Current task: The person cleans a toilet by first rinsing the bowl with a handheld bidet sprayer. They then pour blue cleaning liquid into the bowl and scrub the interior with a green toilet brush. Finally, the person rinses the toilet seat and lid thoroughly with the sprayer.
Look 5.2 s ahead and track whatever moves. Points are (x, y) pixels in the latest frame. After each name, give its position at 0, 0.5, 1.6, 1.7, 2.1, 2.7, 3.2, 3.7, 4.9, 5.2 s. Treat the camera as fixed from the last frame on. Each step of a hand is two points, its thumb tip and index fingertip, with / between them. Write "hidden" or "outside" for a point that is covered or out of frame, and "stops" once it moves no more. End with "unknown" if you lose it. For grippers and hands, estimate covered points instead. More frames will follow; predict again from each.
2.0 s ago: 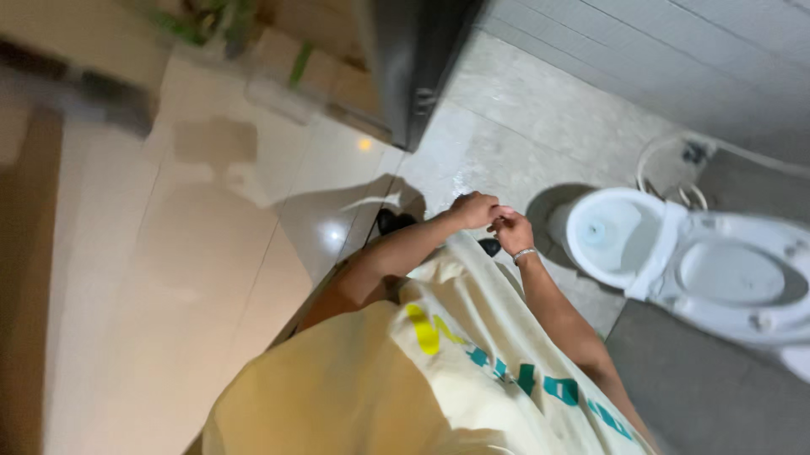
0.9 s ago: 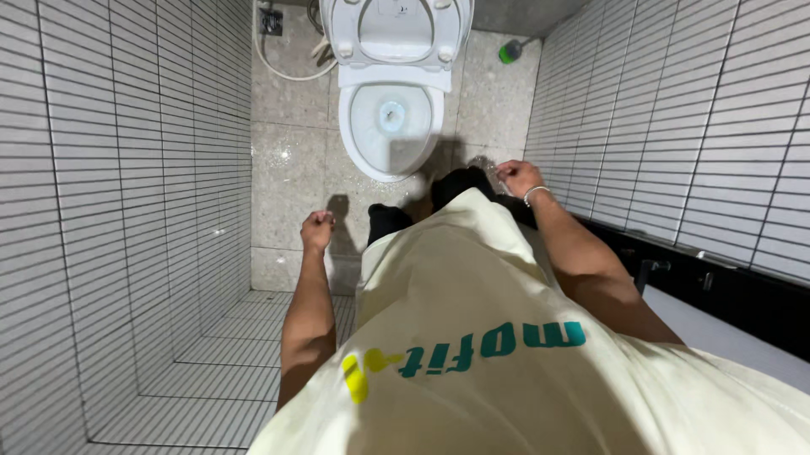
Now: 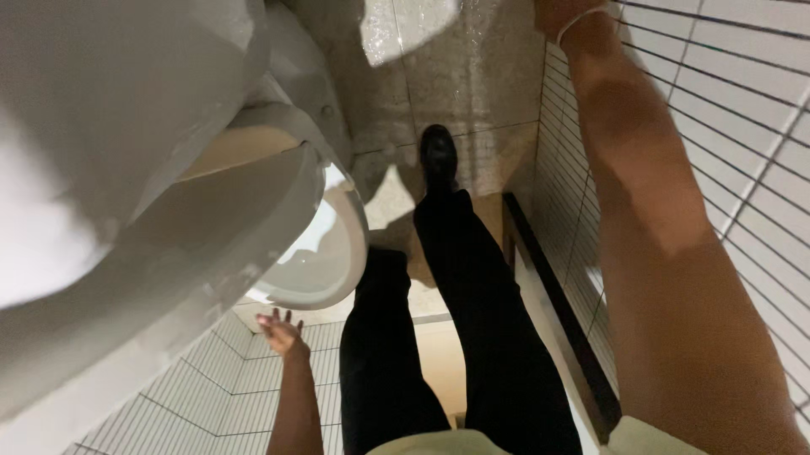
green and grey toilet brush: hidden hidden (270, 323) (238, 315) (234, 332) (224, 306) (222, 298) (233, 277) (292, 310) (295, 290)
left hand: (260, 317)/(259, 316) (275, 299)/(272, 308) (258, 271)/(256, 255) (251, 275)/(248, 258) (244, 282)/(242, 263) (248, 288)/(245, 268) (249, 285)/(247, 266) (252, 277)/(246, 260) (297, 245)/(310, 244) (280, 258)/(294, 253)

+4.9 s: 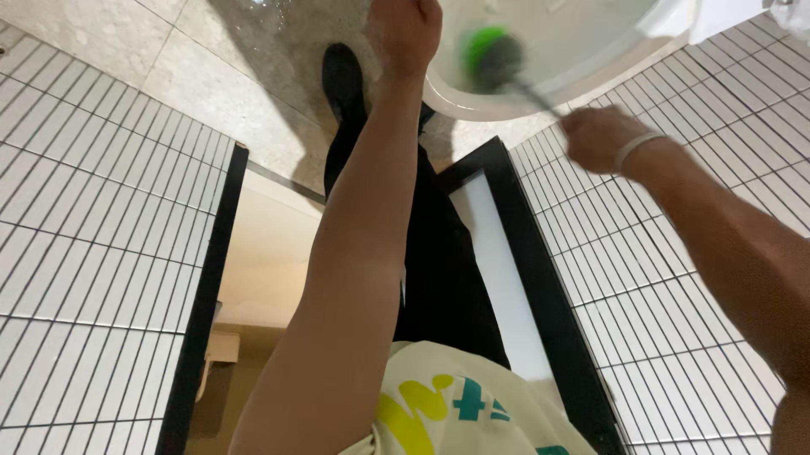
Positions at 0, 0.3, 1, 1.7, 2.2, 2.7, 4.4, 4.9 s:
green and grey toilet brush: (529, 94) (574, 78) (520, 42) (498, 40) (464, 23) (526, 53) (621, 27) outside
left hand: outside/(415, 4) outside outside outside outside outside outside unknown
right hand: (572, 139)/(572, 139) (623, 114)/(626, 113) (569, 96)/(579, 92) (479, 51)/(480, 95) (467, 57)/(468, 101) (503, 18)/(486, 54) (625, 63)/(658, 74) outside/(631, 4)

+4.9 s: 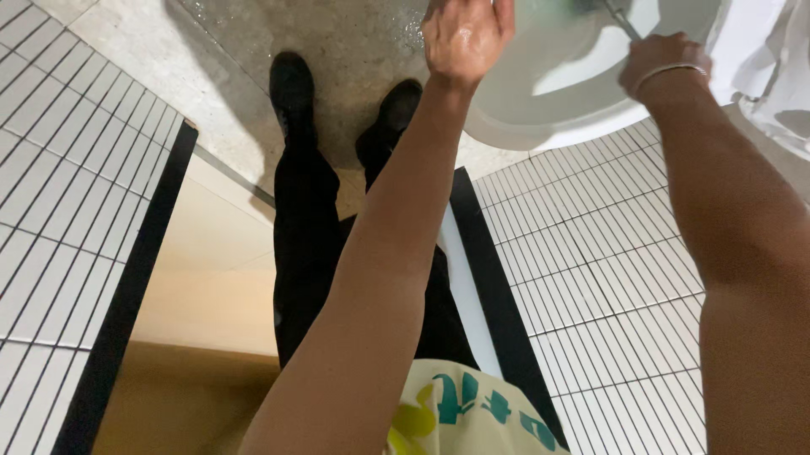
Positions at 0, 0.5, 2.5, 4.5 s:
green and grey toilet brush: (618, 18) hidden outside (506, 73)
right hand: (614, 54)/(625, 66) (602, 22)/(612, 24) (608, 2)/outside (508, 109)/(516, 144)

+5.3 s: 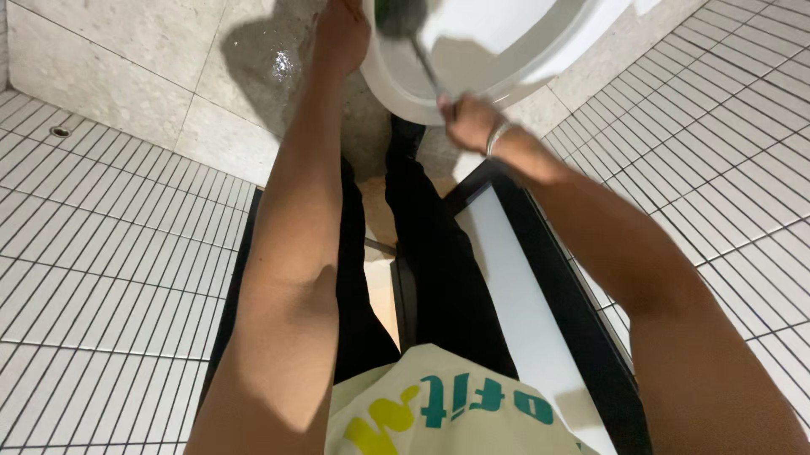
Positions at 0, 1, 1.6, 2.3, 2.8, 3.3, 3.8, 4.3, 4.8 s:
green and grey toilet brush: (424, 63) (547, 61) (482, 107) (468, 3) (475, 67) (427, 55) (395, 51) (394, 59) (406, 71)
left hand: outside/(356, 5) (368, 5)/(365, 12) (388, 11)/(383, 4) outside outside unknown
right hand: (440, 76)/(460, 119) (556, 80)/(544, 110) (524, 136)/(531, 133) (471, 54)/(469, 73) (466, 96)/(453, 99) (396, 84)/(384, 86) (368, 77)/(348, 78) (365, 92)/(340, 94) (375, 114)/(366, 99)

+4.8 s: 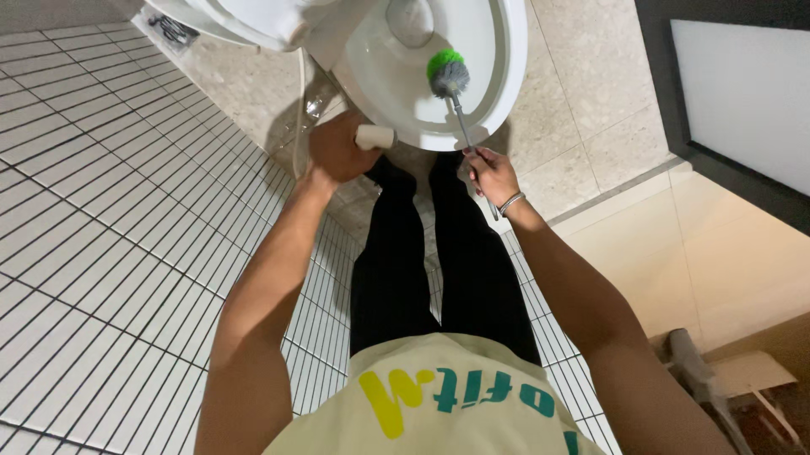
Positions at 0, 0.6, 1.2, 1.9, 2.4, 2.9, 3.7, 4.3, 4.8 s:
green and grey toilet brush: (459, 120) (465, 115) (484, 110) (475, 99) (461, 86) (434, 98) (418, 105) (444, 104) (417, 84)
white handheld bidet sprayer: (367, 136) (388, 98) (383, 84) (379, 74) (373, 76) (371, 79) (373, 80) hidden hidden
left hand: (379, 142)/(366, 130) (391, 112)/(372, 76) (390, 100)/(374, 66) (381, 88)/(366, 53) (378, 89)/(352, 61) (374, 89)/(350, 64) (382, 91)/(351, 65) unknown
right hand: (472, 156)/(463, 154) (467, 157)/(453, 157) (481, 165)/(480, 141) (480, 145)/(477, 131) (497, 112)/(502, 105) (516, 116)/(507, 106) (502, 126)/(502, 116) (495, 137)/(497, 133) (482, 125)/(484, 124)

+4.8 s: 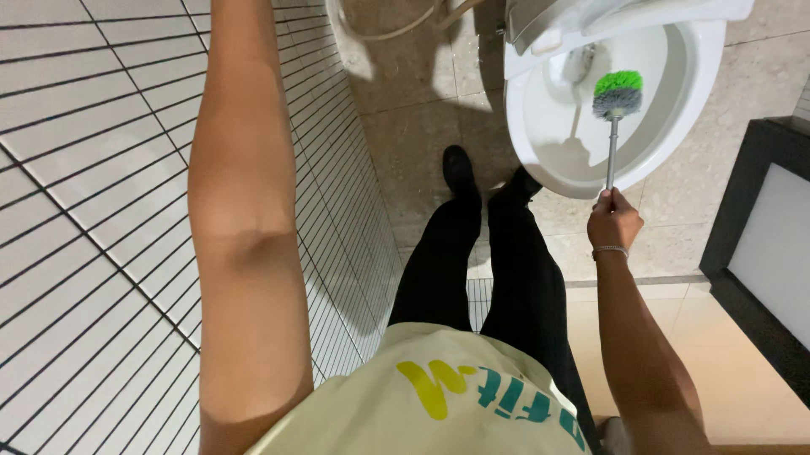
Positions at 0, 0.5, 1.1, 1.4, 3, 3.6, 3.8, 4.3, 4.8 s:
green and grey toilet brush: (613, 142) (617, 146) (624, 143) (602, 153) hidden outside stops
white handheld bidet sprayer: hidden hidden hidden hidden hidden hidden hidden outside (500, 308)
right hand: (608, 191)/(607, 190) (614, 193)/(613, 194) (625, 184)/(623, 181) (603, 188)/(596, 182) outside (743, 204)/(727, 195) outside/(793, 230) (651, 407)/(648, 402) (525, 328)/(568, 260)

